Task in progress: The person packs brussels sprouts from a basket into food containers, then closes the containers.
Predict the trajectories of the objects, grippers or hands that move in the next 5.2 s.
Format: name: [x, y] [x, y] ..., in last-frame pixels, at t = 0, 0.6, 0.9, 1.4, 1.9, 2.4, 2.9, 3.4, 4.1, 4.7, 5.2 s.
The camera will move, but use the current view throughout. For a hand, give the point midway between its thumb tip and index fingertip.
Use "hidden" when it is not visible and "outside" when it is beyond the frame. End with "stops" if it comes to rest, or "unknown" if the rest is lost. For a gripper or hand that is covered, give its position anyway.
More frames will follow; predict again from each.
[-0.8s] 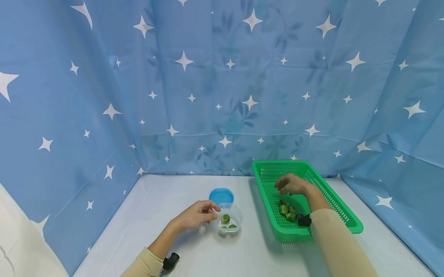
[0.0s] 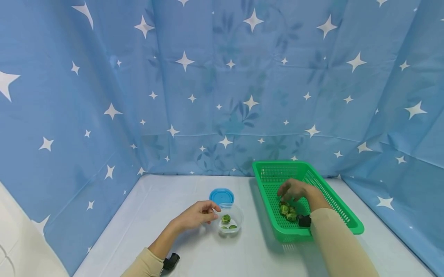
green brussels sprout: [282, 204] [282, 204] [283, 203] [284, 203] [284, 202] [284, 202] [283, 199] [282, 196] [277, 192] [274, 189] [271, 185]
right hand: [284, 199] [286, 202] [286, 203] [286, 203] [287, 203] [287, 202] [285, 198] [283, 196] [278, 192] [277, 187] [276, 184]

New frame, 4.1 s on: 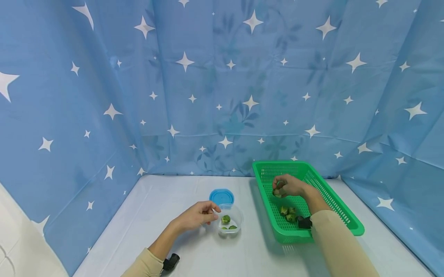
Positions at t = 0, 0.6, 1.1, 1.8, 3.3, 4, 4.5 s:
green brussels sprout: [277, 192] [274, 189] [271, 185] [264, 174] [246, 167] [244, 176] [243, 180]
right hand: [278, 192] [277, 188] [276, 185] [270, 173] [253, 170] [251, 180] [251, 183]

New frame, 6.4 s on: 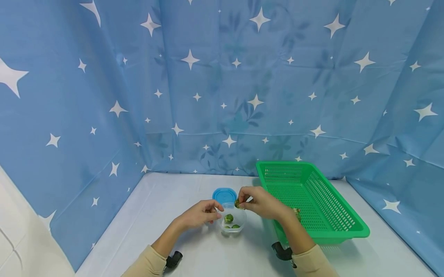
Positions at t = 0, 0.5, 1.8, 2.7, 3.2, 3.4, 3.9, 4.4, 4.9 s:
green brussels sprout: [238, 204] [237, 208] [239, 214] [239, 218] [239, 218] [240, 219] [236, 219] stops
right hand: [243, 208] [242, 210] [241, 216] [241, 218] [242, 218] [242, 217] [244, 217] [242, 216] [240, 214]

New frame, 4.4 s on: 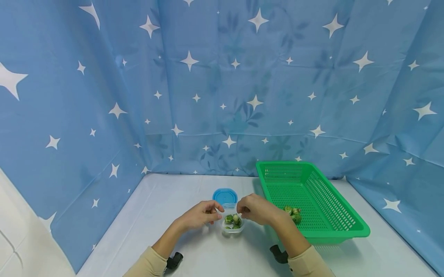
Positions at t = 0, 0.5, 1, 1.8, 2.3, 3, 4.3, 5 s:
right hand: [243, 217] [241, 215] [239, 210] [249, 196] [257, 190] [261, 186] [274, 169] [282, 172]

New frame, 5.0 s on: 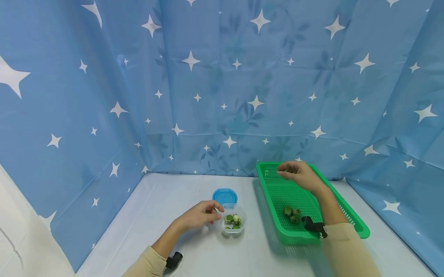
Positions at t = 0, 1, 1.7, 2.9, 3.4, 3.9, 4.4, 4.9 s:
right hand: [282, 173] [282, 189] [282, 192] [285, 199] [286, 205] [290, 210] stops

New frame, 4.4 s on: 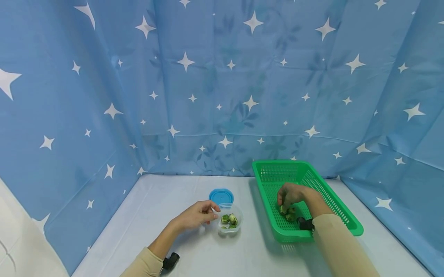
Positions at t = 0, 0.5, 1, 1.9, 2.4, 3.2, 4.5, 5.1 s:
green brussels sprout: [283, 210] [283, 210] [282, 209] [279, 203] [275, 192] [270, 185] [261, 176] [256, 166]
right hand: [286, 210] [285, 210] [284, 210] [281, 203] [278, 191] [273, 184] [265, 176] [262, 167]

